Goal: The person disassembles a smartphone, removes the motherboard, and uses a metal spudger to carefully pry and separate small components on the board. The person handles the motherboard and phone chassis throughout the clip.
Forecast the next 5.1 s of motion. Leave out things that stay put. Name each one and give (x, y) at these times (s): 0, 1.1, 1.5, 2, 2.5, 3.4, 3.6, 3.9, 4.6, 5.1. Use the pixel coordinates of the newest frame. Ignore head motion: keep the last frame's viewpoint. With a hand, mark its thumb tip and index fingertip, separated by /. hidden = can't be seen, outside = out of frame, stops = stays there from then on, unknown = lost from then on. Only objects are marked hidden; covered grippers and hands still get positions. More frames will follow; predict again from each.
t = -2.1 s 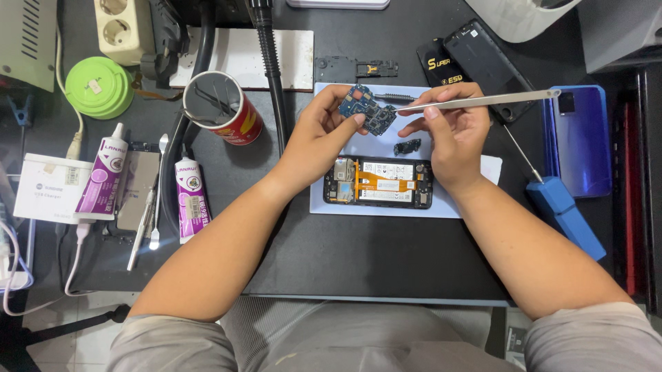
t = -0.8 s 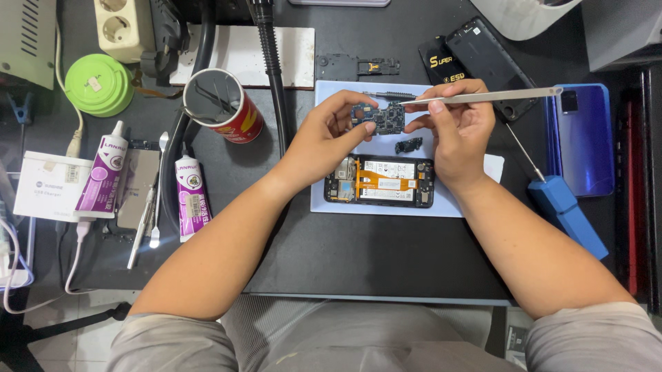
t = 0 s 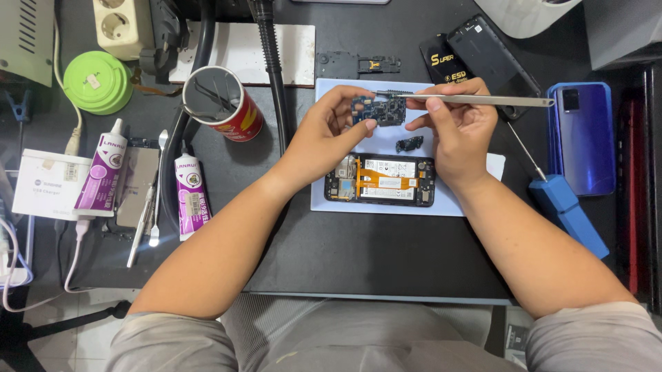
blue phone motherboard: (379, 111) (356, 88) (358, 98) (355, 100) (348, 101) (354, 102) (360, 99) (366, 102) stops
long metal tweezers: (476, 99) (474, 132) (470, 132) (471, 125) (460, 138) (448, 152) (443, 155) stops
left hand: (373, 127)/(373, 98) (357, 104)/(345, 61) (361, 113)/(352, 64) (375, 137)/(351, 62) (357, 133)/(356, 68) (367, 119)/(360, 81) (364, 117)/(369, 91) (367, 120)/(374, 105) stops
right hand: (433, 99)/(442, 92) (428, 119)/(436, 103) (426, 124)/(425, 107) (426, 109)/(433, 96) (412, 113)/(423, 108) (399, 124)/(406, 125) (390, 135)/(401, 130) stops

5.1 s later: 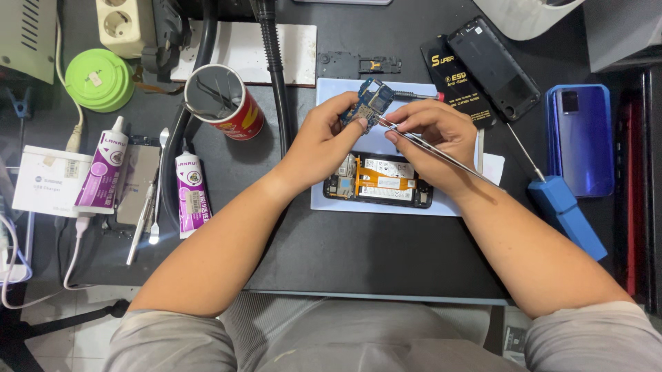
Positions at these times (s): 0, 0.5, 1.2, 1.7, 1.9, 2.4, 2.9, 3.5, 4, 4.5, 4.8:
blue phone motherboard: (368, 104) (368, 105) (367, 105) (367, 105) (366, 104) (362, 105) (360, 104) (359, 106) (365, 116) stops
long metal tweezers: (440, 154) (441, 156) (439, 154) (444, 154) (446, 152) (476, 130) (460, 137) (465, 131) (457, 135) stops
left hand: (365, 123)/(374, 108) (367, 122)/(373, 108) (369, 123)/(373, 110) (369, 122)/(373, 111) (366, 121)/(371, 110) (374, 129)/(361, 80) (365, 123)/(362, 80) (368, 123)/(364, 99) (367, 134)/(373, 105) (377, 129)/(375, 107) (379, 128)/(374, 107)
right hand: (391, 136)/(401, 129) (391, 136)/(399, 131) (392, 134)/(398, 132) (392, 133)/(400, 132) (392, 134)/(398, 131) (422, 99)/(427, 92) (413, 112)/(422, 110) (414, 118)/(422, 109) (404, 128)/(416, 114) (404, 130)/(413, 122) (403, 129)/(412, 122)

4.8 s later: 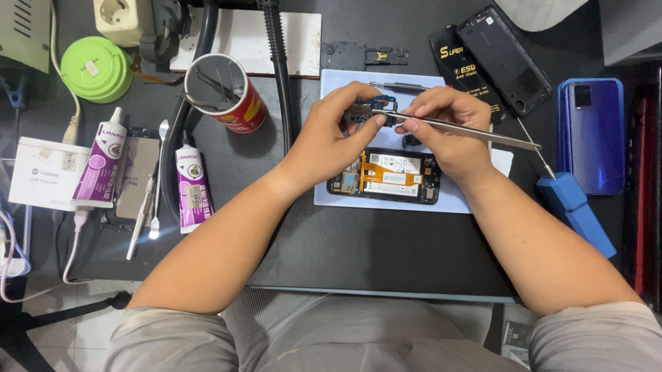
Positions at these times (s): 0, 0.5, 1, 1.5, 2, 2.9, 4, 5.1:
long metal tweezers: (458, 129) (462, 129) (462, 129) (462, 128) (463, 128) (469, 126) (475, 118) (468, 129)
left hand: (384, 121)/(379, 100) (382, 116)/(378, 103) (382, 114)/(378, 103) (380, 112)/(378, 97) (381, 112)/(377, 101) (378, 108)/(377, 90) (366, 116)/(363, 109) (373, 106)/(368, 79)
right hand: (409, 123)/(418, 115) (409, 122)/(417, 118) (408, 123)/(418, 117) (409, 120)/(418, 113) (409, 120)/(418, 116) (417, 112)/(426, 105) (435, 99)/(434, 102) (414, 115)/(419, 109)

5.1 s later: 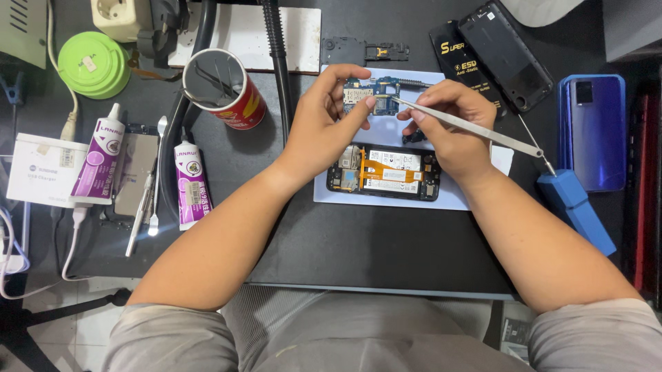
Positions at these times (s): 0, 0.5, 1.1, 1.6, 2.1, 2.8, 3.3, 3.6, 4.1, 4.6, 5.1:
left hand: (373, 102)/(368, 75) (375, 104)/(375, 76) (375, 103)/(374, 76) (377, 103)/(377, 80) (379, 111)/(370, 91) (379, 114)/(368, 95) (380, 112)/(367, 95) (380, 114)/(367, 95) (381, 113)/(370, 94) (378, 108)/(377, 84) (377, 109)/(375, 90)

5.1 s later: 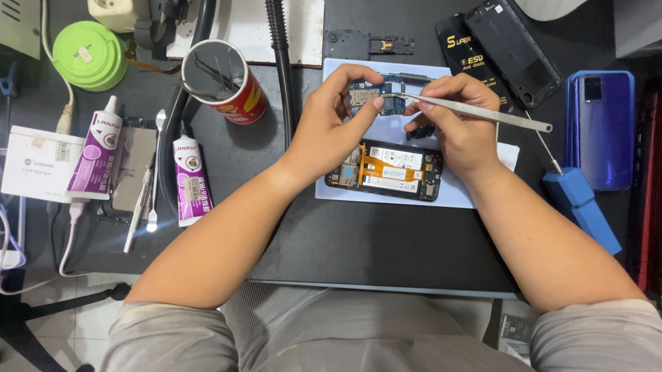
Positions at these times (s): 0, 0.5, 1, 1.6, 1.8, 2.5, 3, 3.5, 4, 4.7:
blue phone motherboard: (376, 97) (374, 102) (376, 103) (384, 102) (389, 108) (391, 109) (387, 106) (380, 100) (365, 87) (367, 100)
long metal tweezers: (473, 111) (465, 109) (465, 110) (483, 112) (472, 120) (471, 121) (469, 121) (485, 115) (492, 107) (483, 79)
left hand: (380, 104)/(378, 84) (372, 107)/(378, 91) (377, 109)/(382, 91) (386, 111)/(391, 84) (386, 118)/(389, 99) (391, 121)/(392, 104) (388, 118)/(388, 88) (382, 115)/(380, 82) (378, 96)/(378, 90) (385, 102)/(383, 90)
right hand: (425, 103)/(429, 99) (418, 107)/(422, 103) (422, 108)/(427, 103) (433, 93)/(436, 77) (416, 114)/(429, 97) (412, 113)/(434, 107) (415, 117)/(439, 101) (456, 74)/(448, 46) (461, 73)/(454, 44) (435, 87)/(449, 74)

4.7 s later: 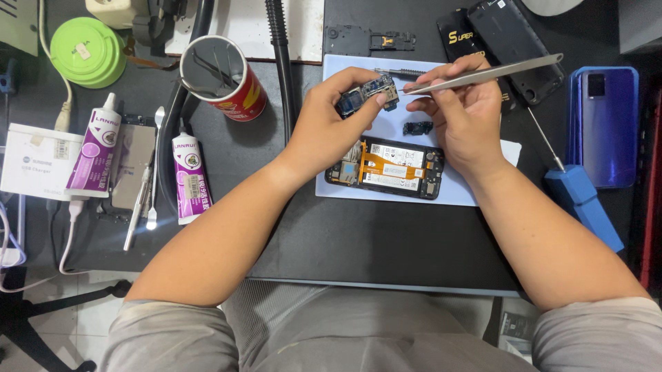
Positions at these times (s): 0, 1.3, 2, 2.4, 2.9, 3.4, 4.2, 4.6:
blue phone motherboard: (367, 96) (367, 100) (367, 106) (368, 106) (366, 101) (380, 100) (375, 119) (375, 118)
long metal tweezers: (484, 75) (482, 78) (489, 86) (487, 82) (489, 85) (507, 149) (491, 173) (499, 169)
left hand: (385, 99)/(383, 87) (380, 104)/(378, 89) (383, 109)/(380, 100) (386, 107)/(382, 98) (386, 102)/(381, 92) (386, 114)/(383, 103) (393, 135)/(375, 116) (395, 134)/(379, 110)
right hand: (436, 83)/(450, 70) (432, 89)/(447, 76) (429, 101)/(445, 93) (433, 99)/(448, 84) (434, 95)/(448, 84) (443, 122)/(466, 118) (427, 147)/(453, 142) (430, 145)/(458, 135)

